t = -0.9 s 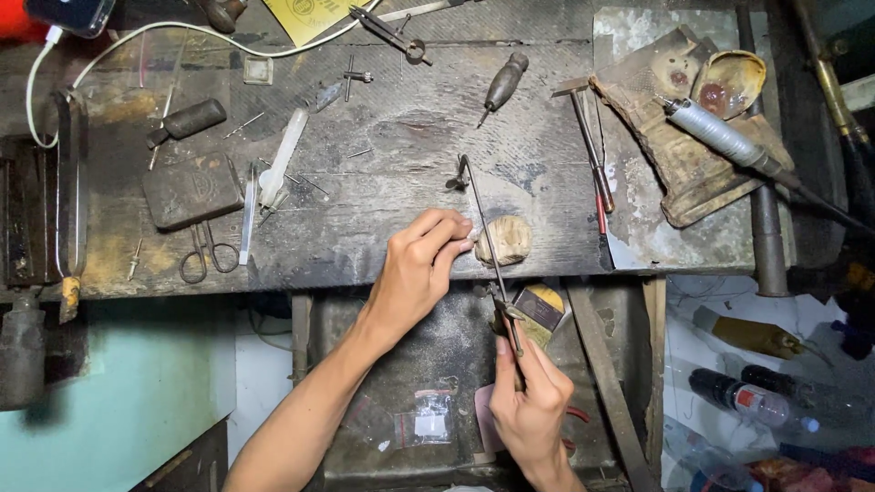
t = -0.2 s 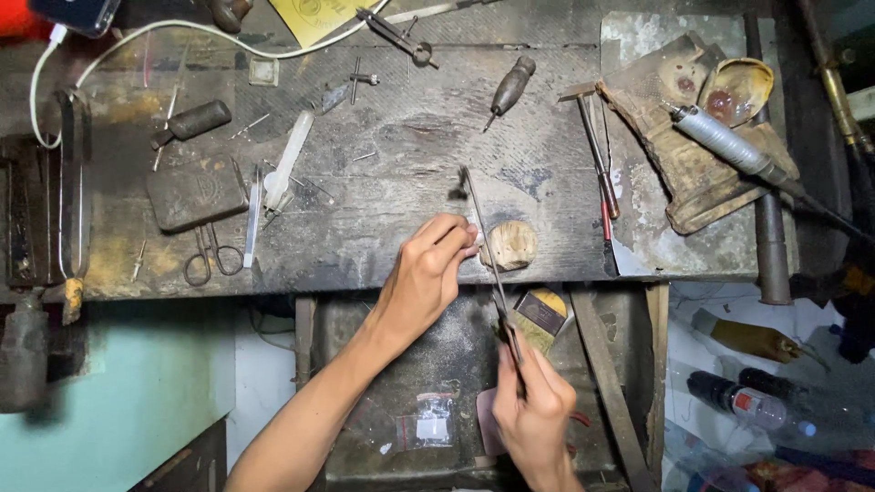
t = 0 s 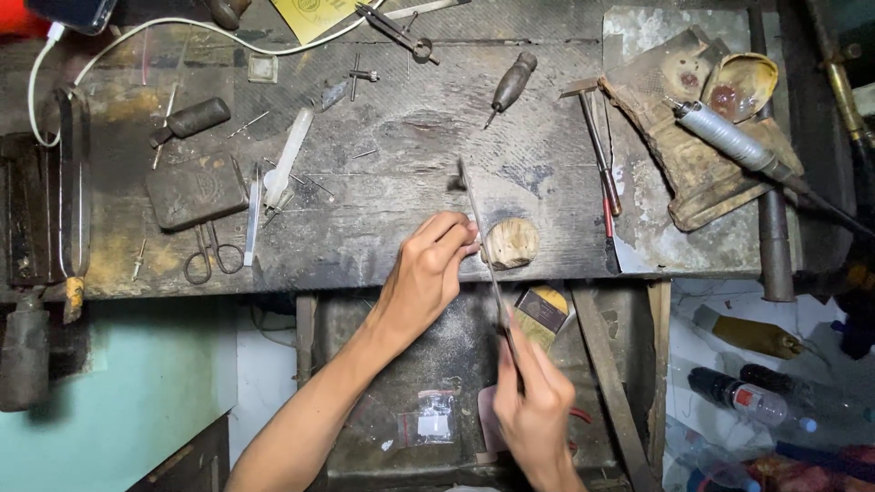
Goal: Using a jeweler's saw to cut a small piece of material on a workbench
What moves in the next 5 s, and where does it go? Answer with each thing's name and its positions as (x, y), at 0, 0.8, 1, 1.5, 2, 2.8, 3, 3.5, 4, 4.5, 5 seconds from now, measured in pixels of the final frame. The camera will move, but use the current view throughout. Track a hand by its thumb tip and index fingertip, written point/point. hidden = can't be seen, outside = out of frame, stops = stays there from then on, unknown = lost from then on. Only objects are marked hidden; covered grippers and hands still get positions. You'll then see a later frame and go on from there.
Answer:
jeweler's saw: (491, 267) (502, 294) (489, 253) (501, 270) (490, 268) (486, 246) (501, 285) (488, 248) (512, 270) (517, 269) (513, 263)
left hand: (467, 238)/(467, 247) (461, 240)/(470, 245) (466, 242)/(469, 252) (471, 242)/(476, 232) (469, 241)/(469, 248) (465, 238)/(468, 246) (462, 238)/(469, 244) (465, 240)/(467, 253) (471, 240)/(478, 233) (486, 252)/(484, 251) (480, 251)/(486, 245)
right hand: (505, 348)/(508, 313) (512, 378)/(518, 350) (499, 329)/(502, 300) (510, 355)/(511, 332) (504, 346)/(509, 319) (500, 325)/(502, 294) (512, 367)/(514, 342) (500, 329)/(502, 298) (518, 357)/(518, 330) (511, 353)/(515, 328) (506, 346)/(510, 318)

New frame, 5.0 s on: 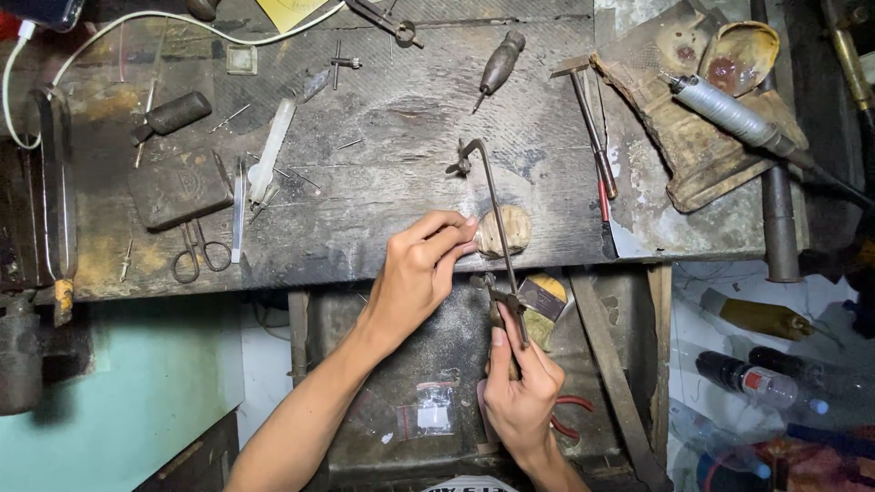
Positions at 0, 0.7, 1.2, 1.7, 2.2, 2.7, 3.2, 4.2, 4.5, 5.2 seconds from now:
jeweler's saw: (505, 251) (508, 260) (506, 252) (518, 290) (513, 265) (518, 286) (507, 243) (510, 252) (517, 272) (515, 271)
left hand: (469, 240)/(475, 233) (469, 237)/(471, 244) (468, 238)/(471, 244) (464, 238)/(469, 244) (468, 238)/(468, 243) (465, 239)/(465, 245) (468, 240)/(468, 246) (465, 239)/(465, 247) stops
right hand: (500, 337)/(503, 308) (498, 346)/(505, 312) (496, 343)/(501, 308) (508, 376)/(515, 345) (505, 352)/(510, 317) (510, 369)/(517, 338) (501, 330)/(505, 296) (504, 337)/(508, 304) (509, 355)/(513, 325) (512, 351)/(516, 320)

